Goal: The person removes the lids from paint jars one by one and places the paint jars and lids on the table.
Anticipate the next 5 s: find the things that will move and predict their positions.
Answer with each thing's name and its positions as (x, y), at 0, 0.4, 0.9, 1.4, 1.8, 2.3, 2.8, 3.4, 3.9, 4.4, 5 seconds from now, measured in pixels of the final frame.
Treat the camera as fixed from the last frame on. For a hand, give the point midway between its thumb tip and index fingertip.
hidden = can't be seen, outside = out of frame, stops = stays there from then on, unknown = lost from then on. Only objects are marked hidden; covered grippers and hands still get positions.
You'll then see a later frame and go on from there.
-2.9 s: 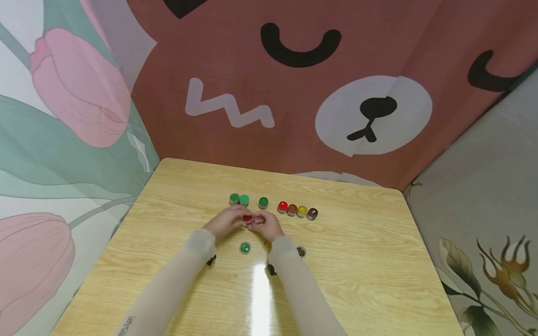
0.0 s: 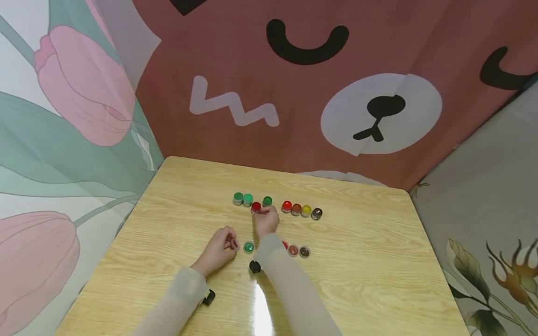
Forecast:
light green paint jar: (248, 200) (248, 200) (248, 200) (248, 200) (248, 200) (248, 200) (248, 200) (248, 201) (249, 204) (248, 209) (246, 215)
light green jar lid: (248, 197) (248, 197) (248, 197) (248, 197) (248, 197) (248, 197) (248, 197) (248, 198) (249, 202) (248, 206) (246, 212)
left hand: (238, 246) (239, 247) (240, 249) (241, 248) (241, 246) (239, 233) (242, 199) (249, 199) (250, 202) (247, 206) (246, 212)

